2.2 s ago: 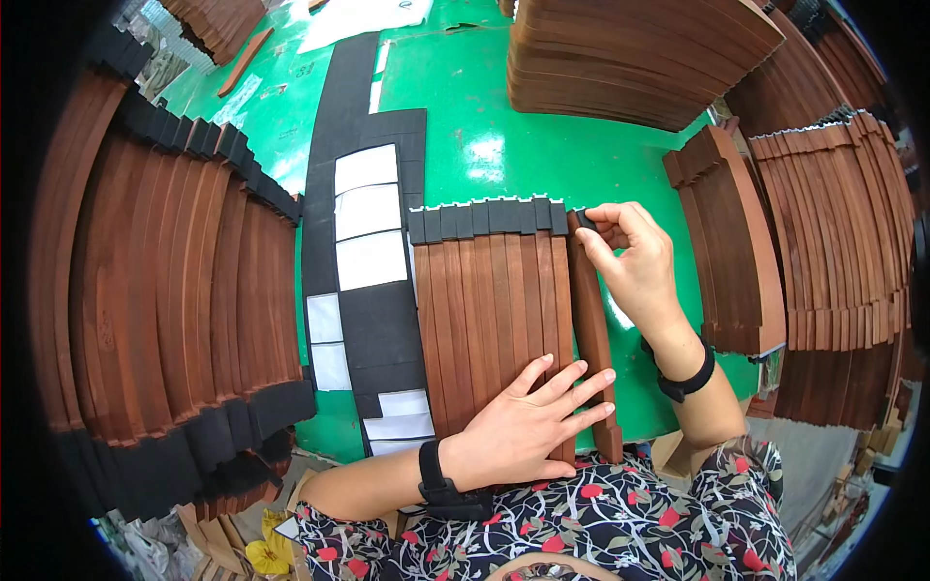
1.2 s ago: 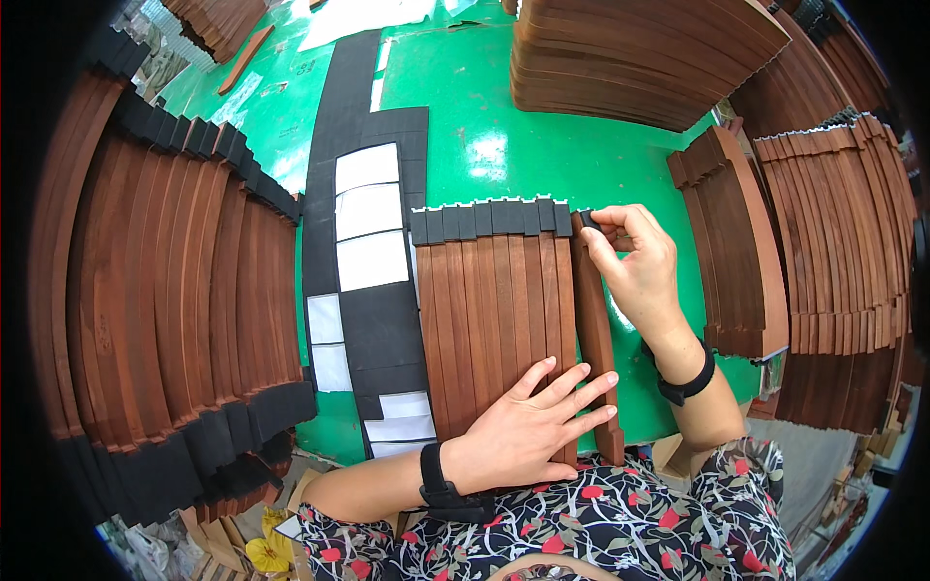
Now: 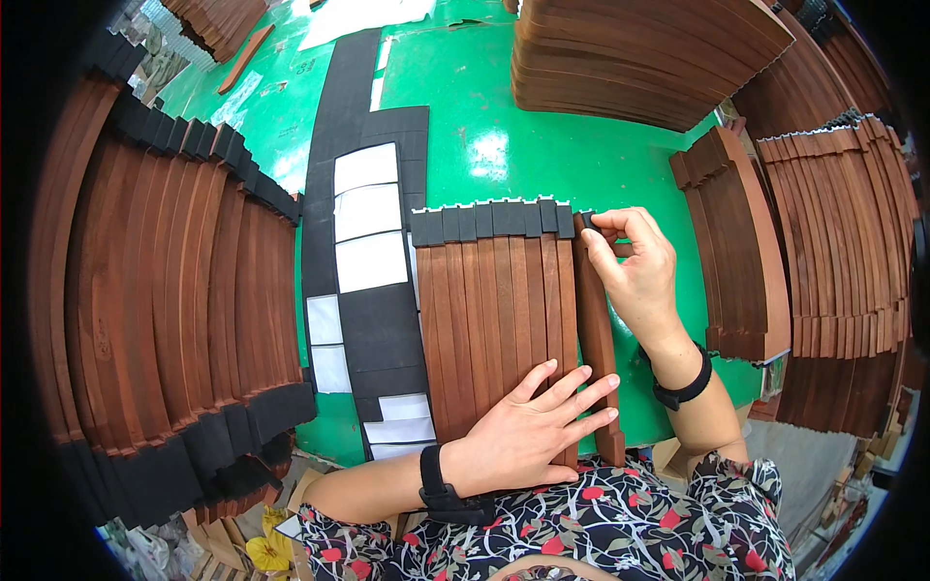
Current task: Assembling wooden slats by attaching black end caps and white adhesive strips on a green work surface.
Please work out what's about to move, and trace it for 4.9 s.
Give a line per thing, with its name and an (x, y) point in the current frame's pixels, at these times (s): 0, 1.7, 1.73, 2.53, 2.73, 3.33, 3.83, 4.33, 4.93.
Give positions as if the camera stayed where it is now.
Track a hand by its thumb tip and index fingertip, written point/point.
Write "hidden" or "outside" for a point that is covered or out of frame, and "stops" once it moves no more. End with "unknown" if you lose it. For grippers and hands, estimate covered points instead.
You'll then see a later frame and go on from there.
single brown wooden slat: (599, 334) (599, 334) (599, 334) (599, 334) (599, 334) (599, 334) (594, 340) (578, 343) (580, 357)
batch of brown wooden slats: (496, 328) (496, 328) (496, 328) (496, 328) (496, 328) (496, 328) (496, 328) (496, 328) (508, 348)
right hand: (587, 233)/(597, 223) (580, 241)/(591, 222) (580, 241)/(591, 221) (577, 259)/(584, 206) (581, 270)/(581, 215) (577, 265)/(580, 217) (570, 297)/(581, 227) (566, 314)/(576, 251) (556, 474)/(551, 397)

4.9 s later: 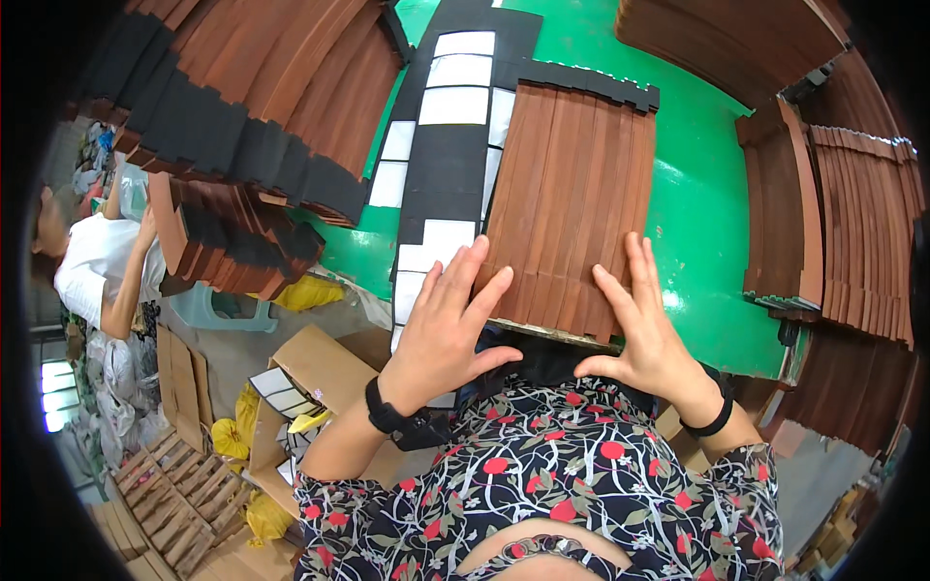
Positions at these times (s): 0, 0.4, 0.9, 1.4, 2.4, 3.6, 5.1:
single brown wooden slat: (639, 211) (635, 199) (636, 198) (636, 186) stops
batch of brown wooden slats: (570, 203) (570, 199) (568, 187) (570, 171) stops
long strip of black foam pads: (450, 128) (450, 128) (450, 128) (456, 125) (408, 133) (415, 117) (447, 36)
short sheet of black foam pads: (503, 109) (503, 109) (503, 109) (503, 109) (503, 109) (498, 122) (479, 168)
left hand: (511, 357)/(507, 269) (512, 316)/(521, 246) (536, 305)/(521, 229) (428, 265)/(404, 230) (362, 266)/(364, 246) (457, 281)/(402, 237) (413, 180)/(402, 141)
right hand: (578, 366)/(600, 260) (587, 339)/(593, 257) (576, 323)/(582, 249) (558, 316)/(544, 249) (483, 285)/(495, 247) (480, 251)/(488, 238) (543, 356)/(539, 340)

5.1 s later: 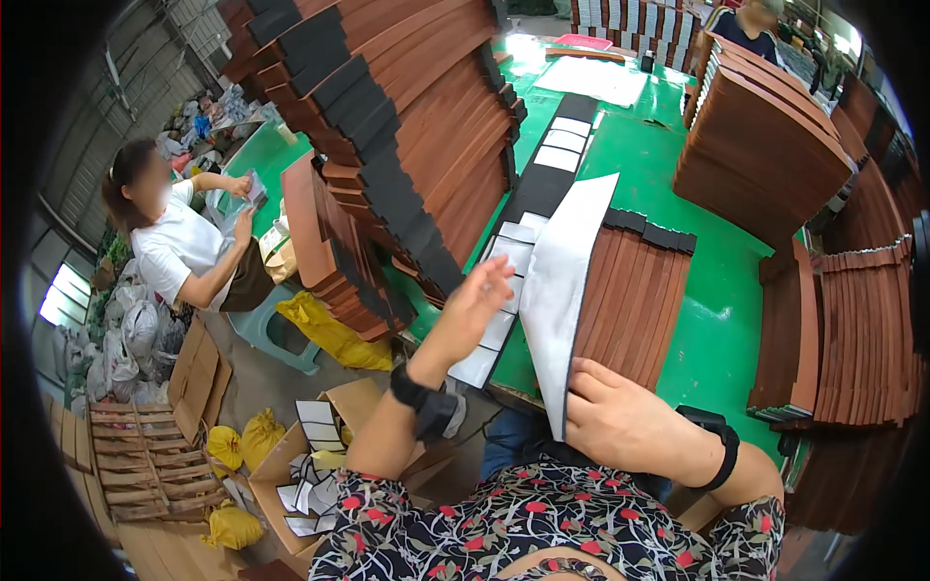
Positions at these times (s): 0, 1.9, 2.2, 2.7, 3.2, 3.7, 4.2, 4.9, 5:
short sheet of black foam pads: (561, 290) (514, 319) (523, 325) (530, 331) (484, 285) (582, 320) (585, 335) stops
black foam pad: hidden (549, 345) (562, 357) (578, 355) (648, 367) (653, 414) stops
left hand: (509, 287)/(503, 253) (502, 334)/(520, 306) (514, 339)/(533, 320) (521, 326)/(543, 313) (489, 312)/(485, 257) (612, 435)/(601, 347) (621, 435)/(610, 367) (612, 441)/(610, 368) unknown
right hand: (578, 435)/(578, 423) (554, 369)/(570, 316) (553, 384)/(574, 329) (562, 376)/(583, 360) (622, 401)/(656, 334) (641, 435)/(667, 389) stops

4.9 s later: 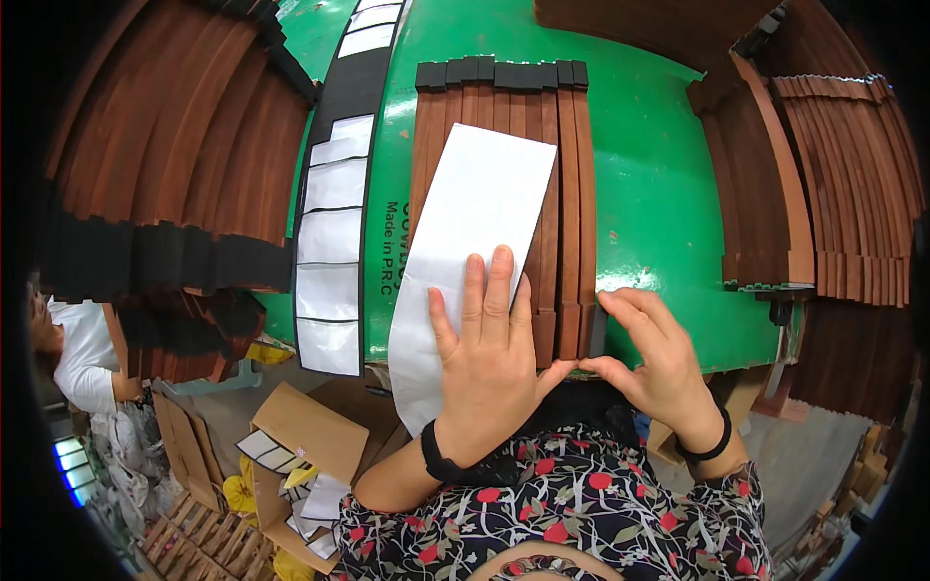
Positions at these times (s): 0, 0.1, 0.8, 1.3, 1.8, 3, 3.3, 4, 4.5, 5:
short sheet of black foam pads: (465, 247) (465, 247) (469, 244) (470, 246) hidden (471, 246) (342, 254) (344, 330) (370, 329) (381, 326)
black foam pad: (596, 330) (594, 331) (592, 331) (592, 332) (592, 331) (588, 334) (589, 327) (593, 309) stops
black foam pad: hidden hidden hidden hidden hidden hidden hidden (392, 344) (403, 369) (423, 364)
right hand: (586, 366)/(603, 294) (587, 368)/(602, 296) (592, 372)/(601, 297) (594, 372)/(600, 296) (592, 370)/(606, 283) (589, 365)/(590, 322) (560, 350)/(559, 311) (405, 380)/(363, 324) (426, 394)/(398, 352) (441, 392)/(413, 331)

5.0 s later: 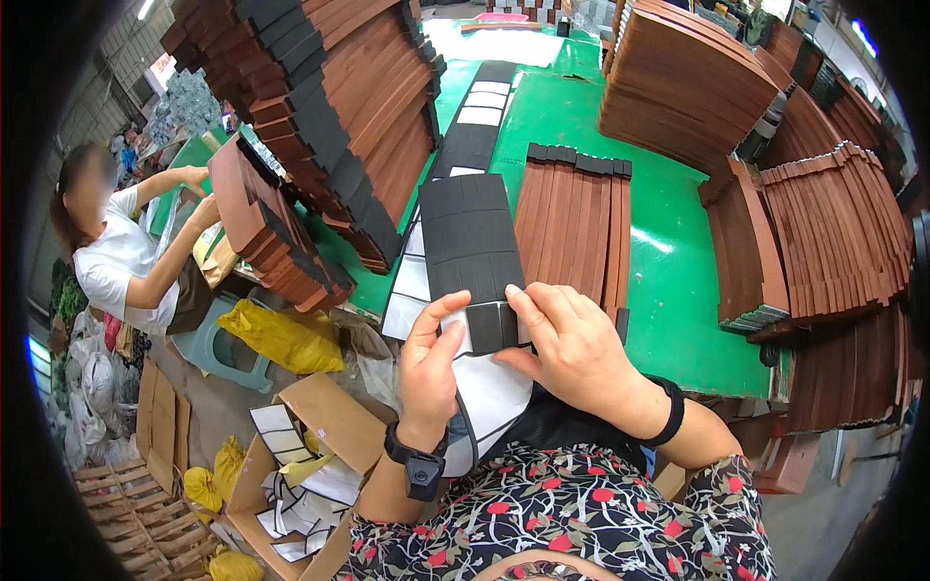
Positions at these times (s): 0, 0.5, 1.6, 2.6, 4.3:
short sheet of black foam pads: (480, 298) (481, 290) (515, 267) (526, 289) (526, 297)
black foam pad: (509, 325) (516, 344) (640, 331) (630, 354) (610, 333)
black foam pad: (493, 328) (494, 316) hidden (530, 313) (530, 323)
left hand: (454, 323)/(451, 285) (491, 338)/(444, 275) (559, 345)/(510, 268) (540, 338)/(483, 258) (545, 349)/(482, 270)
right hand: (510, 360)/(515, 291) (517, 357)/(515, 324) (616, 360)/(648, 308) (616, 380)/(647, 328) (609, 364)/(619, 305)

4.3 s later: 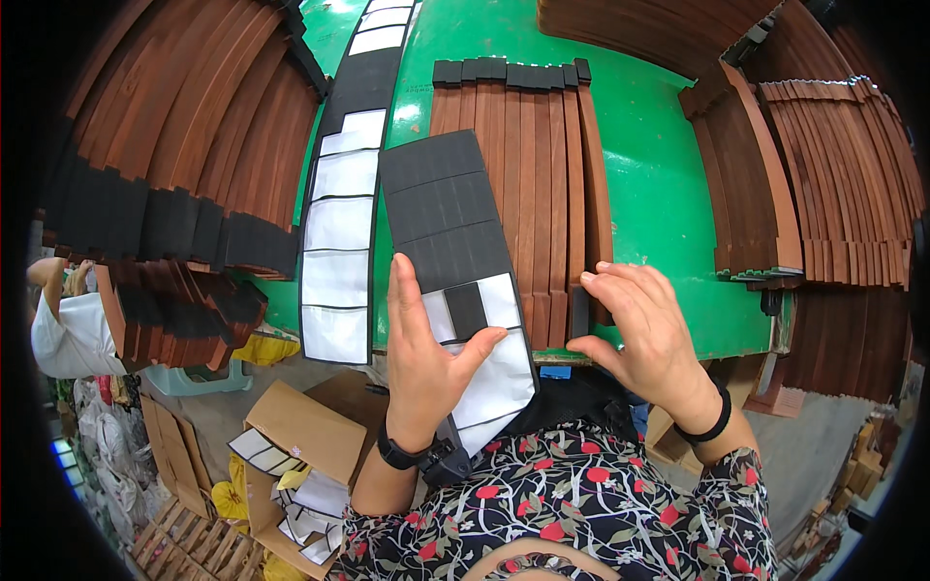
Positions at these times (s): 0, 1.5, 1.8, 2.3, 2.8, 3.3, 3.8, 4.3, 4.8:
short sheet of black foam pads: (462, 276) (457, 281) (451, 279) (434, 289) (442, 286) (438, 285) (436, 306) (426, 318) (414, 311)
black foam pad: (474, 309) (471, 309) (466, 308) (455, 315) (461, 312) (460, 311) (460, 339) (463, 356) (497, 342)
left hand: (499, 334)/(397, 255) (491, 330)/(392, 255) (484, 328)/(388, 257) (460, 330)/(374, 274) (466, 329)/(382, 269) (438, 325)/(370, 266) (402, 339)/(402, 302) (445, 349)/(425, 302) (419, 344)/(317, 285)
right hand: (582, 344)/(590, 277) (586, 354)/(583, 309) (586, 344)/(583, 315) (584, 331)/(584, 298) (583, 336)/(586, 305) (590, 330)/(582, 304) (487, 370)/(460, 308) (476, 374)/(466, 344) (498, 369)/(497, 321)

